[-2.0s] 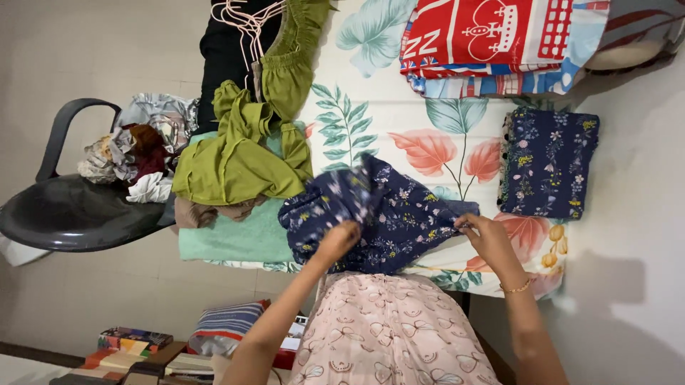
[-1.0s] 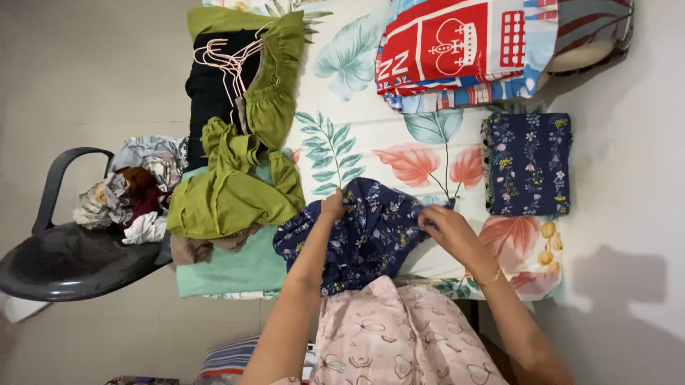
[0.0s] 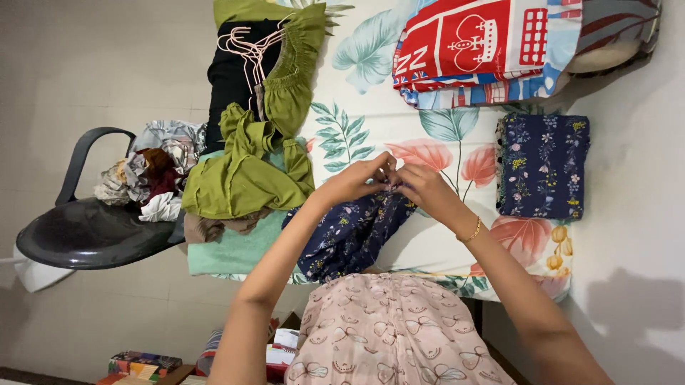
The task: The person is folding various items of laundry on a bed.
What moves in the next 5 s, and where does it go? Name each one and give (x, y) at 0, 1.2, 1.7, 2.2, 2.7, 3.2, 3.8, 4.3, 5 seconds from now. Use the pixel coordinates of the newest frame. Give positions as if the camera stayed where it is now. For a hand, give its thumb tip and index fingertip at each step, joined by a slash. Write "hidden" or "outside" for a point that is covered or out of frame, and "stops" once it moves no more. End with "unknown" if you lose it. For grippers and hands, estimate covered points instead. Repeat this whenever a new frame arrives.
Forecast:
navy floral garment: (348, 233) (356, 217) (378, 209) (384, 208) stops
left hand: (387, 188)/(389, 167) (330, 242)/(328, 224) (329, 219)/(332, 210) (350, 211)/(344, 210) (342, 198)/(338, 198) (342, 196)/(339, 190) (361, 248)/(367, 244) (380, 250)/(364, 236) (379, 256)/(383, 246)
right hand: (399, 190)/(397, 184) (424, 167)/(429, 157) (465, 166)/(472, 158) (465, 173)/(472, 165) (464, 177)/(472, 168) (470, 176)/(479, 168) stops

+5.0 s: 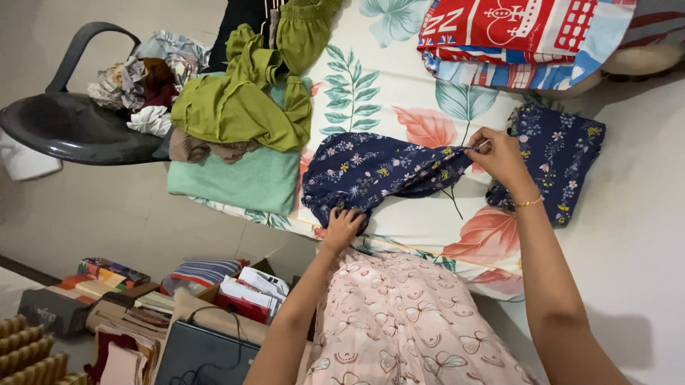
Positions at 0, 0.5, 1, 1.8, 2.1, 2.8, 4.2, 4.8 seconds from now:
navy floral garment: (372, 173) (376, 172) (387, 171) (485, 142) (498, 140) (505, 158) (474, 150) (419, 83)
left hand: (358, 223)/(364, 213) (364, 209)/(362, 197) (354, 211)/(351, 203) (340, 173)/(334, 165) (334, 192)/(332, 178) (325, 189)/(321, 177) (304, 158)/(286, 147) (262, 57)/(264, 36)
right hand: (466, 153)/(472, 147) (466, 154)/(472, 147) (488, 146)/(493, 138) (669, 100)/outside outside outside outside (605, 89)/(613, 86)

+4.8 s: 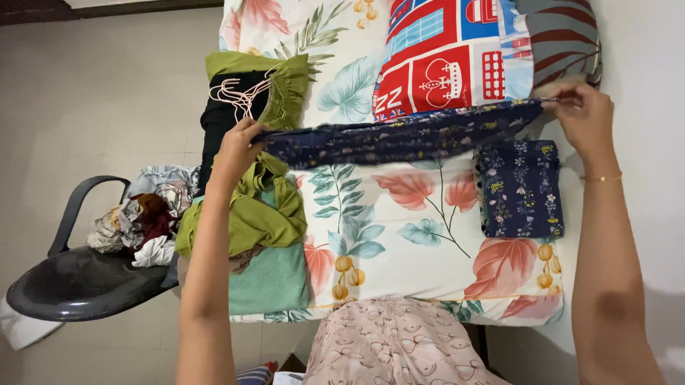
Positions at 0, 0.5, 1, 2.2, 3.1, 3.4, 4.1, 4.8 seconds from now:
navy floral garment: (401, 137) (390, 197) (386, 206) (387, 212) (393, 205) (393, 210) (396, 212) (400, 214)
left hand: (267, 147)/(267, 131) (306, 231)/(312, 226) (298, 249)/(304, 241) (324, 200)/(318, 193) (356, 171)/(352, 170) (339, 186)/(333, 182) (326, 200)/(322, 192) (330, 180)/(324, 176)
right hand: (546, 107)/(551, 104) (489, 226)/(485, 221) (477, 246)/(474, 244) (467, 167)/(471, 171) (457, 171)/(472, 163) (383, 191)/(386, 172) (350, 210)/(346, 186) (353, 216)/(345, 188)

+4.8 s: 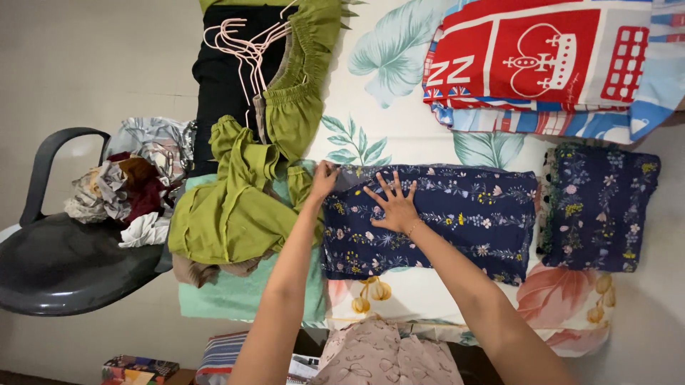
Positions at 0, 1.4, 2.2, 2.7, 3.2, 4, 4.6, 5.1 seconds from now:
navy floral garment: (428, 222) (401, 228) (401, 212) (404, 204) (368, 204) (357, 205) (392, 228) (589, 198)
left hand: (342, 168)/(335, 163) (309, 269)/(298, 264) (314, 219)/(303, 210) (356, 221)/(345, 196) (316, 198)/(328, 195) (329, 229)/(311, 225) (361, 215)/(357, 209) (545, 152)/(537, 142)
right hand: (371, 224)/(364, 188) (492, 275)/(492, 277) (487, 219)/(497, 217) (478, 208)/(500, 186) (320, 234)/(341, 200) (390, 205)/(409, 201) (424, 251)/(414, 245) (573, 259)/(579, 237)

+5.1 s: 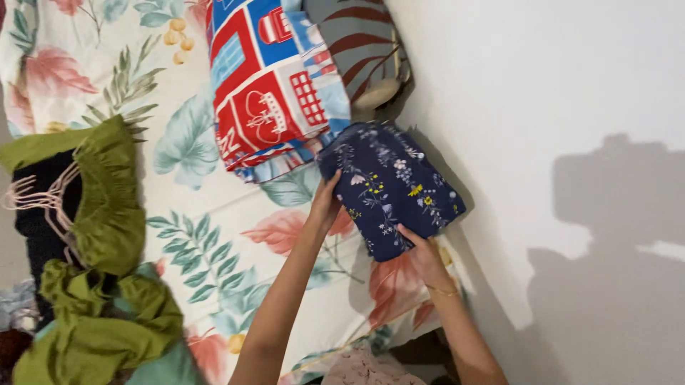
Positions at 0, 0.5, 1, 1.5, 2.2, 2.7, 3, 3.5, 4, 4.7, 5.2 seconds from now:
left hand: (335, 174)/(335, 166) (353, 179)/(348, 174) (352, 182)/(334, 180) (367, 217)/(347, 209) (375, 235)/(348, 217) (373, 234)/(347, 217) (372, 231)/(345, 213) (387, 191)/(385, 177) (398, 148)/(405, 142) (410, 144)/(405, 137) (390, 184)/(397, 167)
right hand: (406, 245)/(396, 227) (425, 220)/(410, 221) (431, 229)/(422, 231) (434, 229)/(429, 231) (396, 159)/(401, 139) (378, 168)/(385, 146) (373, 162)/(384, 134) (394, 184)/(405, 164) (391, 203)/(402, 180) stops

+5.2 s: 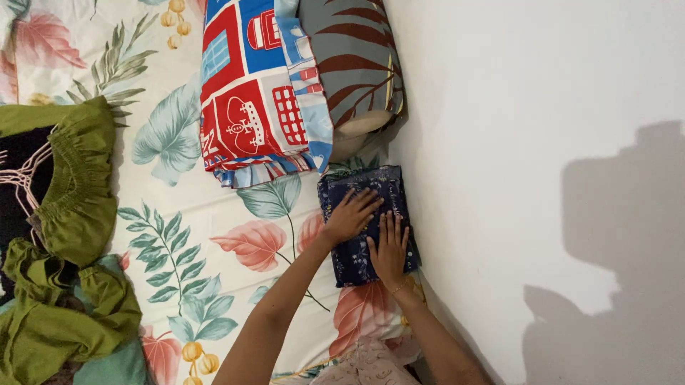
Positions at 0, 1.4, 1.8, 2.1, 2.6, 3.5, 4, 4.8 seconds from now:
navy floral garment: (368, 227) (212, 315) (212, 315) (212, 315) hidden hidden hidden hidden
bunch of white, lilac and yellow clothes: hidden outside outside outside outside (12, 306) outside outside
left hand: (370, 214)/(380, 197) (126, 355)/(90, 347) (75, 379)/(33, 379) outside outside (8, 298)/outside outside outside
right hand: (368, 236)/(384, 214) (186, 323)/(178, 294) (128, 345)/(116, 315) (84, 335)/(70, 307) outside (64, 335)/(65, 323) outside outside

